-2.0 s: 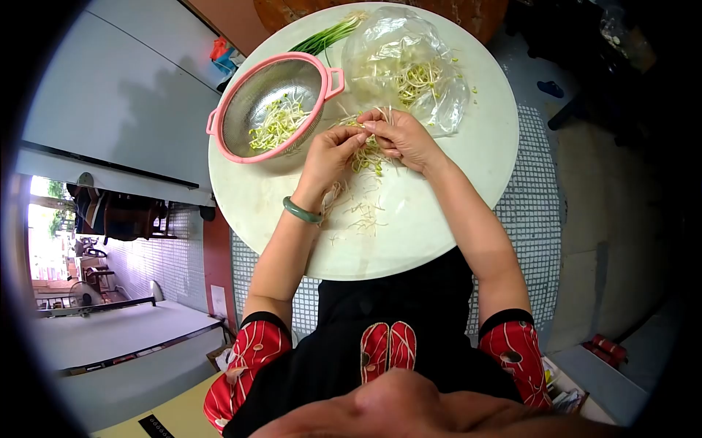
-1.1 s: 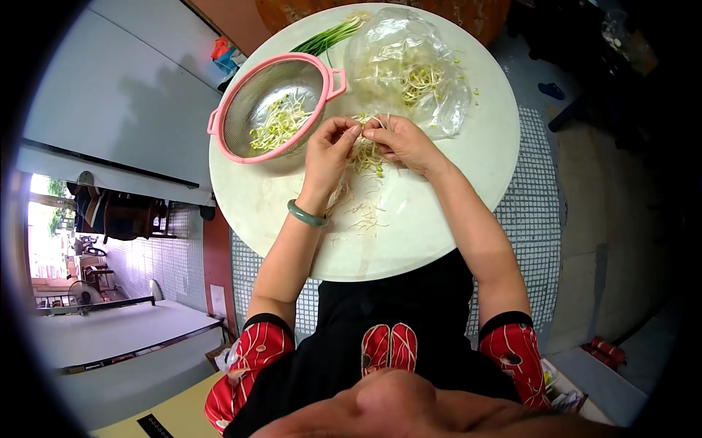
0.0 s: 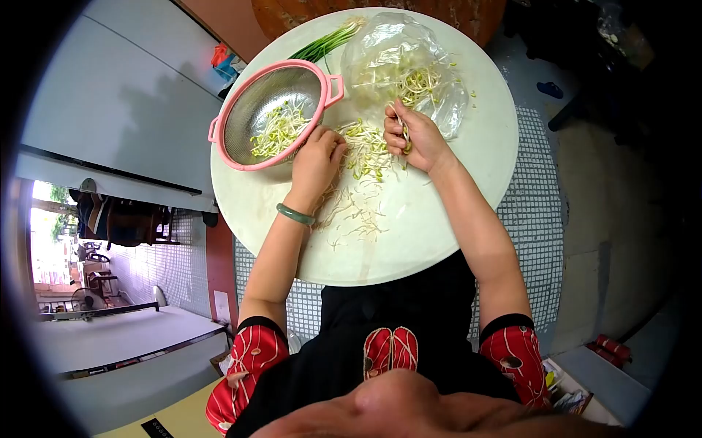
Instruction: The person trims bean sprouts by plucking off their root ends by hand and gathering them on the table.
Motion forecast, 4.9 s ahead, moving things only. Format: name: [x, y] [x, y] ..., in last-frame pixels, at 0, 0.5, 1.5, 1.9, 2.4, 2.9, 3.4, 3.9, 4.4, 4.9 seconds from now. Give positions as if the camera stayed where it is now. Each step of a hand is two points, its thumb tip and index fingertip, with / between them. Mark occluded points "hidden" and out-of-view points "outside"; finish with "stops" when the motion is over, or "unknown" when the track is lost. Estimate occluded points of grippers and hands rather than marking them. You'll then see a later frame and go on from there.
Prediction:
bunch of bean sprouts: [404, 134] [402, 136] [380, 136] [403, 132] [402, 137] [402, 140] [407, 133] [410, 135] [399, 137] [387, 136]
single bean sprout: hidden hidden hidden hidden hidden hidden hidden hidden [342, 119] [364, 141]
left hand: [345, 147]/[341, 141] [344, 134]/[349, 139] [348, 147]/[346, 141] [343, 173]/[337, 166] [369, 155]/[366, 151] [350, 155]/[354, 159] [398, 169]/[402, 160] [400, 178]/[402, 170] [336, 120]/[340, 119] [367, 147]/[365, 134]
right hand: [395, 104]/[393, 116] [386, 112]/[375, 113] [364, 140]/[368, 146] [393, 110]/[389, 118] [390, 111]/[384, 116] [381, 119]/[376, 123] [390, 112]/[382, 116] [392, 111]/[386, 115] [379, 121]/[377, 129] [370, 130]/[372, 136]

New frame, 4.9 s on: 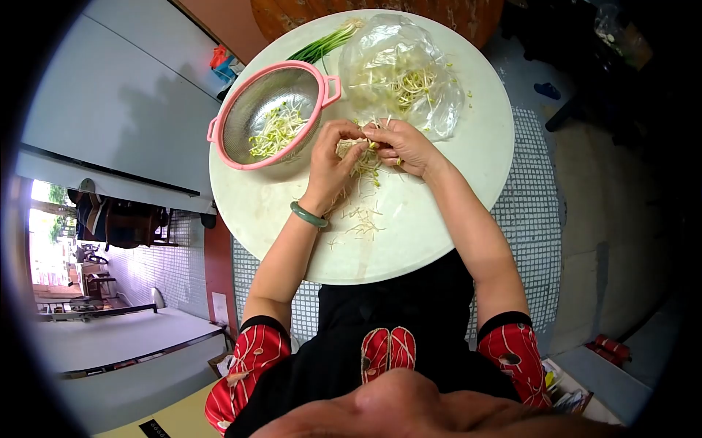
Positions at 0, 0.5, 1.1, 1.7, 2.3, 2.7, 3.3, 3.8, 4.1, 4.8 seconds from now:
bunch of bean sprouts: [384, 135] [383, 137] [408, 131] [387, 132] [383, 136] [381, 138] [388, 138] [387, 132] [388, 131] [390, 140]
left hand: [364, 145]/[362, 133] [354, 141]/[356, 133] [374, 168]/[369, 160] [366, 143]/[370, 145] [357, 141]/[358, 132] [356, 148]/[353, 142] [345, 145]/[351, 146] [369, 153]/[370, 149] [361, 149]/[362, 146] [350, 149]/[351, 143]
right hand: [367, 129]/[368, 135] [366, 141]/[369, 142] [399, 107]/[392, 115] [368, 130]/[364, 132] [363, 144]/[366, 148] [364, 144]/[365, 149] [372, 126]/[375, 138] [371, 127]/[370, 133] [370, 127]/[371, 130] [374, 135]/[369, 136]

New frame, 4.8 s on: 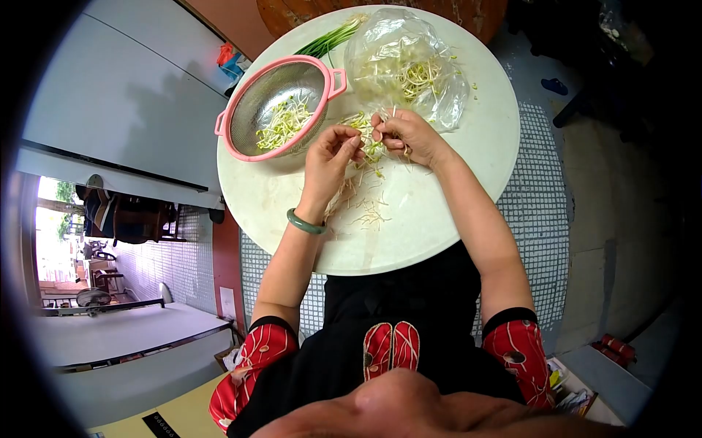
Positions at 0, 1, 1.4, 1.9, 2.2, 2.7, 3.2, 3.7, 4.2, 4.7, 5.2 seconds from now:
bunch of bean sprouts: [395, 130] [379, 132] [402, 132] [403, 137] [400, 132] [395, 122] [400, 120] [404, 119] [388, 125] stops
left hand: [355, 139]/[357, 134] [357, 147]/[356, 143] [333, 184]/[339, 174] [360, 158]/[364, 153] [353, 131]/[354, 131] [368, 135]/[371, 133] [364, 136]/[371, 137] [351, 132]/[356, 132] [326, 125]/[334, 123] [353, 129]/[361, 125] [364, 143]/[369, 144]
right hand: [379, 125]/[374, 127] [366, 141]/[367, 146] [389, 113]/[384, 125] [384, 116]/[389, 128] [382, 115]/[381, 122] [377, 114]/[379, 118] [383, 107]/[385, 108] [396, 101]/[393, 105] [370, 120]/[371, 123] [377, 112]/[377, 114] [372, 115]/[371, 123]

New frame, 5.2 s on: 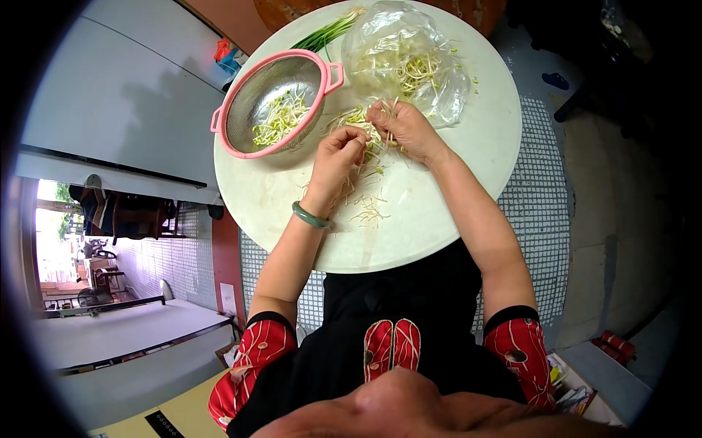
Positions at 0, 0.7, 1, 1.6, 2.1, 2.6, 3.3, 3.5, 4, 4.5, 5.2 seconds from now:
bunch of bean sprouts: [389, 120] [386, 143] [400, 128] [394, 133] [388, 124] [409, 122] [406, 121] [402, 123] [392, 121] [386, 124] [388, 127]
left hand: [362, 138]/[367, 140] [358, 138]/[356, 132] [335, 164]/[334, 163] [346, 144]/[345, 145] [358, 143]/[361, 139] [349, 160]/[353, 160] [354, 123]/[352, 120] [350, 117]/[351, 115] [358, 126]/[364, 120] [352, 127]/[352, 123] [366, 139]/[372, 141]
right hand: [370, 110]/[368, 119] [363, 128]/[369, 142] [385, 105]/[383, 116] [370, 117]/[374, 125] [363, 118]/[363, 120] [397, 94]/[394, 104] [390, 97]/[387, 102] [382, 102]/[379, 103] [367, 121]/[369, 120] [365, 126]/[366, 127] [367, 117]/[368, 121]

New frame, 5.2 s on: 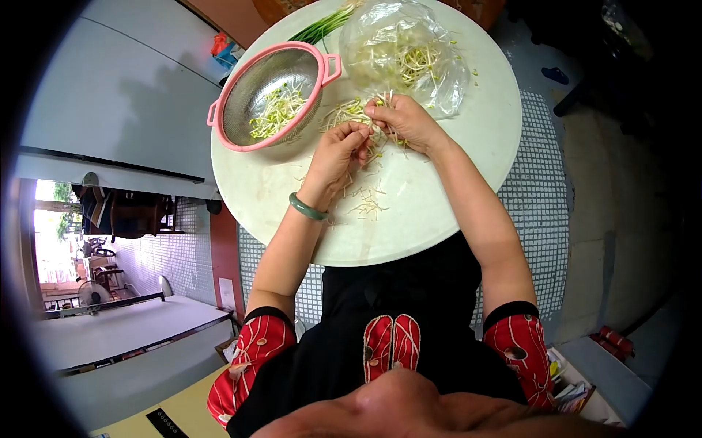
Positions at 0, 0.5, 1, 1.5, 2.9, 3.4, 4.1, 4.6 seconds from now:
bunch of bean sprouts: [387, 118] [398, 121] [407, 115] [398, 111] [412, 105] [398, 113] [388, 120] [411, 106]
left hand: [365, 130]/[370, 133] [353, 154]/[359, 155] [364, 114]/[367, 106] [345, 105]/[340, 103] [383, 129]/[382, 122] [353, 110]/[357, 102] [357, 114]/[357, 112] [350, 176]/[351, 168]
right hand: [366, 108]/[367, 112] [378, 97]/[383, 107] [392, 90]/[391, 98] [375, 93]/[377, 100] [409, 73]/[405, 86] [374, 99]/[374, 103] [365, 116]/[365, 114] [401, 81]/[393, 82]

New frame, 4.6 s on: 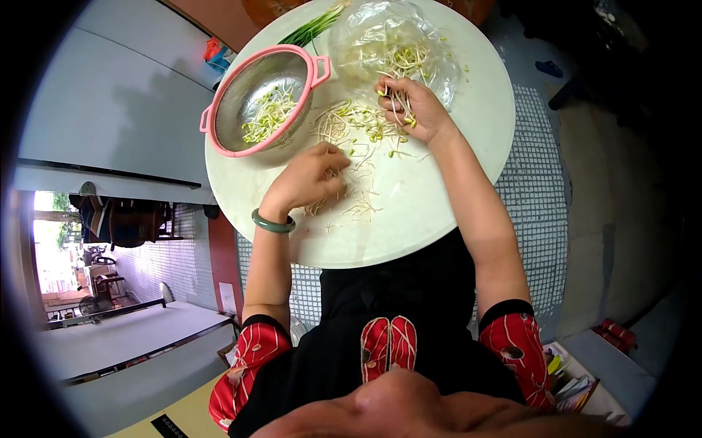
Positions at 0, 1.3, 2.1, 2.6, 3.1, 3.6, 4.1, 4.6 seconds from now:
bunch of bean sprouts: [400, 105] [389, 117] hidden hidden hidden hidden hidden hidden
single bean sprout: hidden hidden hidden hidden [341, 96] [333, 98] [329, 115] [353, 97]
left hand: [341, 178]/[343, 170] [345, 118]/[350, 128] [305, 123]/[315, 127] [304, 124]/[315, 129] [326, 125]/[333, 115] [323, 125]/[328, 117] [323, 125]/[327, 124] [300, 158]/[302, 153]
right hand: [389, 80]/[382, 82] [370, 94]/[370, 103] [248, 70]/[256, 77] [364, 118]/[372, 110] [341, 95]/[344, 98] [337, 91]/[337, 96] [331, 108]/[332, 109] [348, 88]/[336, 95]

